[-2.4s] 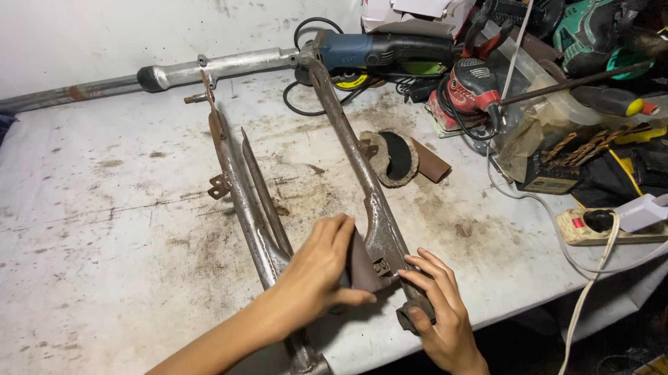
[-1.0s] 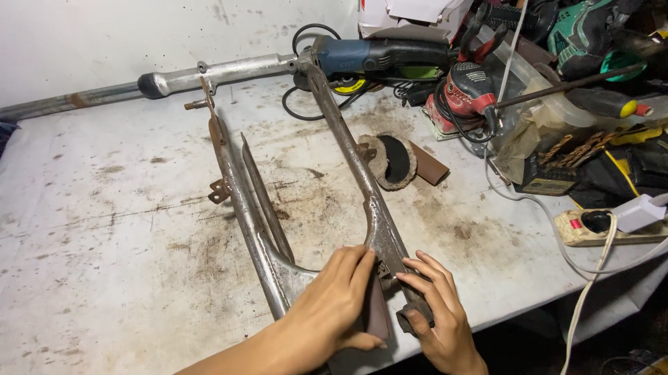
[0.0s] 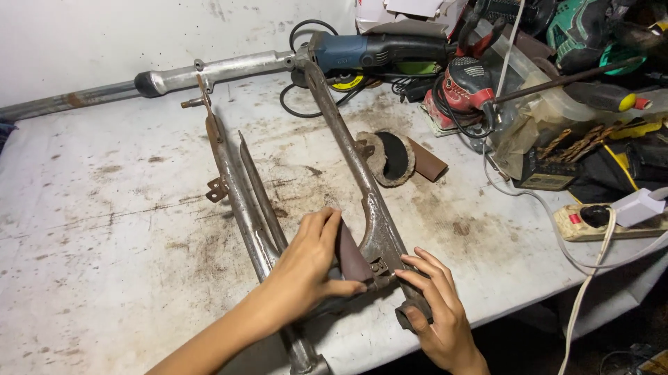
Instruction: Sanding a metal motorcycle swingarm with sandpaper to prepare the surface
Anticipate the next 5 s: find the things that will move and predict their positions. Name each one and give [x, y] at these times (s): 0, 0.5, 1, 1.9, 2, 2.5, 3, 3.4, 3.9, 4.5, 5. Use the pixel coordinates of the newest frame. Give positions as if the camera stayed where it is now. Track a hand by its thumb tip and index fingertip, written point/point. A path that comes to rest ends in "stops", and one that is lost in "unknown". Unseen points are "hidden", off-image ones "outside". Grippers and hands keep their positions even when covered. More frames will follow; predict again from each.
folded brown sandpaper: [352, 256] [349, 252] [378, 268] [414, 281] [415, 278] [421, 279] [419, 270] [422, 265] [405, 285] [399, 294] [419, 261]
left hand: [359, 290]/[339, 211] [362, 286]/[340, 207] [395, 306]/[373, 226] outside/[375, 307] outside/[384, 327] outside [351, 374]/[320, 371] outside/[331, 373] outside/[339, 369] outside/[345, 358] outside/[339, 360]
right hand: [410, 308]/[395, 273] [410, 307]/[396, 272] [375, 285]/[389, 246] [424, 298]/[401, 279] [420, 305]/[403, 276] [401, 311]/[420, 270] [400, 300]/[415, 263] [405, 297]/[418, 261] [387, 323]/[400, 279] [383, 335]/[392, 288] [398, 295]/[414, 257]

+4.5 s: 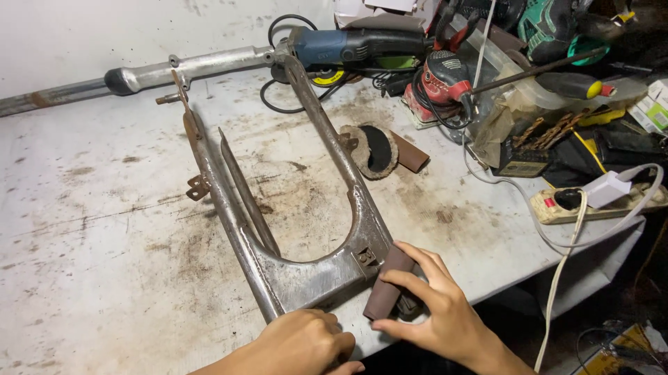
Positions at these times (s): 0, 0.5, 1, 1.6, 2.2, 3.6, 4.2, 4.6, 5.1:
folded brown sandpaper: [389, 283] [407, 250] [396, 267] [396, 275] [391, 277] [409, 245] [398, 253] [403, 249] [392, 275]
left hand: [362, 368]/[338, 351] [361, 367]/[333, 353] [364, 371]/[334, 354] [354, 360]/[330, 356] [349, 358]/[337, 354] [354, 354]/[331, 355] [359, 362]/[335, 358] stops
right hand: [375, 325]/[382, 278] [388, 284]/[402, 247] [379, 309]/[390, 262] [382, 314]/[392, 268] [376, 319]/[387, 271] [395, 271]/[406, 238] [385, 290]/[394, 248] [389, 282]/[399, 243] [380, 318]/[388, 269]

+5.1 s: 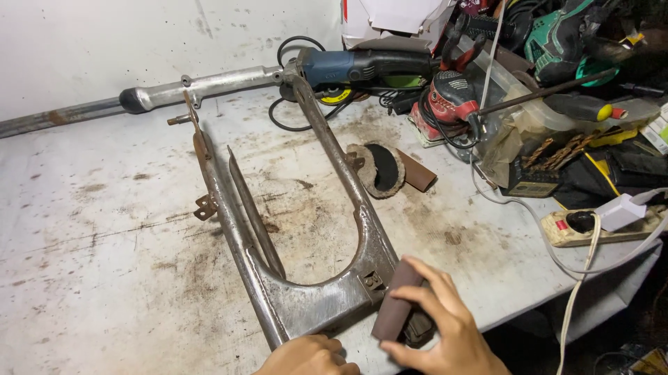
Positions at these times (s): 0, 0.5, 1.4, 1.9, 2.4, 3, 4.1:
folded brown sandpaper: [397, 301] [405, 277] [392, 303] [407, 271] [408, 262] [400, 283] [409, 266]
right hand: [384, 346]/[393, 295] [392, 316]/[400, 272] [379, 346]/[387, 296] [395, 308]/[404, 264] [392, 297]/[407, 256] [387, 326]/[397, 280] [399, 297]/[408, 259]

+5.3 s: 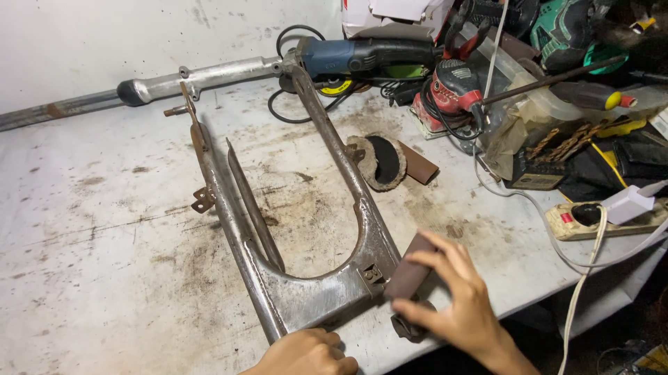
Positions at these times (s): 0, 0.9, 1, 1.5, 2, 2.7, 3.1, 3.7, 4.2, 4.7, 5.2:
folded brown sandpaper: [410, 268] [395, 294] [411, 259] [404, 277] [385, 302] [390, 295] [388, 301] [416, 257] [400, 293] [407, 271] [412, 262]
right hand: [397, 309]/[410, 257] [380, 338]/[389, 287] [400, 288]/[409, 251] [391, 321]/[401, 269] [370, 342]/[380, 296] [375, 337]/[387, 288] [373, 344]/[385, 294] [400, 287]/[415, 252] [387, 337]/[398, 285] [392, 309]/[404, 263] [395, 296]/[413, 253]

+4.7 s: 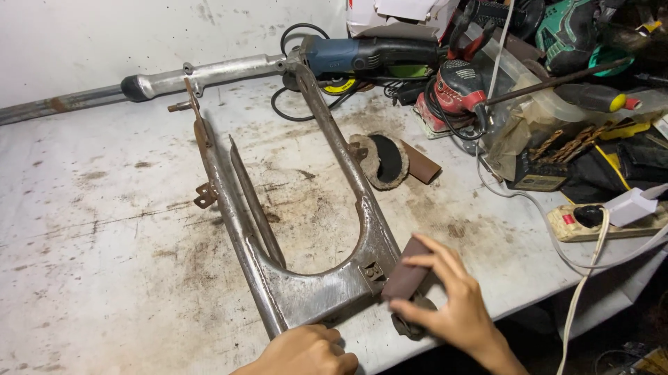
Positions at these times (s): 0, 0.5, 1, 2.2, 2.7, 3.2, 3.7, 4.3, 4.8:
folded brown sandpaper: [408, 270] [414, 261] [390, 297] [395, 295] [418, 259] [406, 282] [393, 295] [412, 273] [390, 296]
right hand: [393, 308]/[406, 262] [397, 295]/[415, 252] [376, 338]/[389, 289] [380, 335]/[393, 286] [404, 279]/[418, 251] [390, 325]/[406, 275] [378, 336]/[392, 287] [395, 311]/[412, 265] [375, 335]/[388, 289]

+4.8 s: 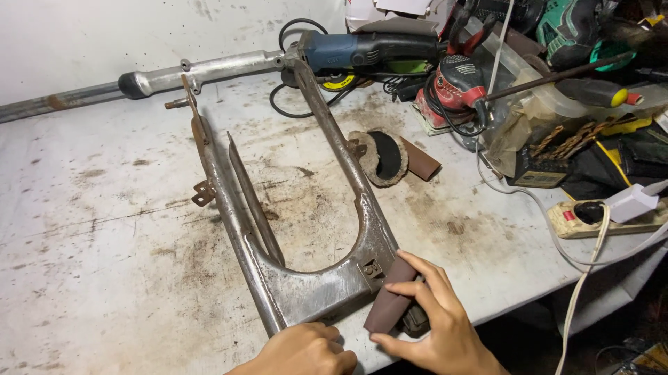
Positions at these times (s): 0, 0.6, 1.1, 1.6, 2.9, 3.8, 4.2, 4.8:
folded brown sandpaper: [390, 295] [416, 261] [389, 297] [414, 260] [391, 294] [418, 254] [417, 251] [397, 284]
right hand: [375, 334]/[389, 287] [397, 296]/[416, 254] [374, 337]/[387, 291] [398, 289]/[414, 253] [377, 335]/[388, 286] [403, 278]/[418, 249] [403, 275]/[420, 244] [380, 326]/[396, 277]

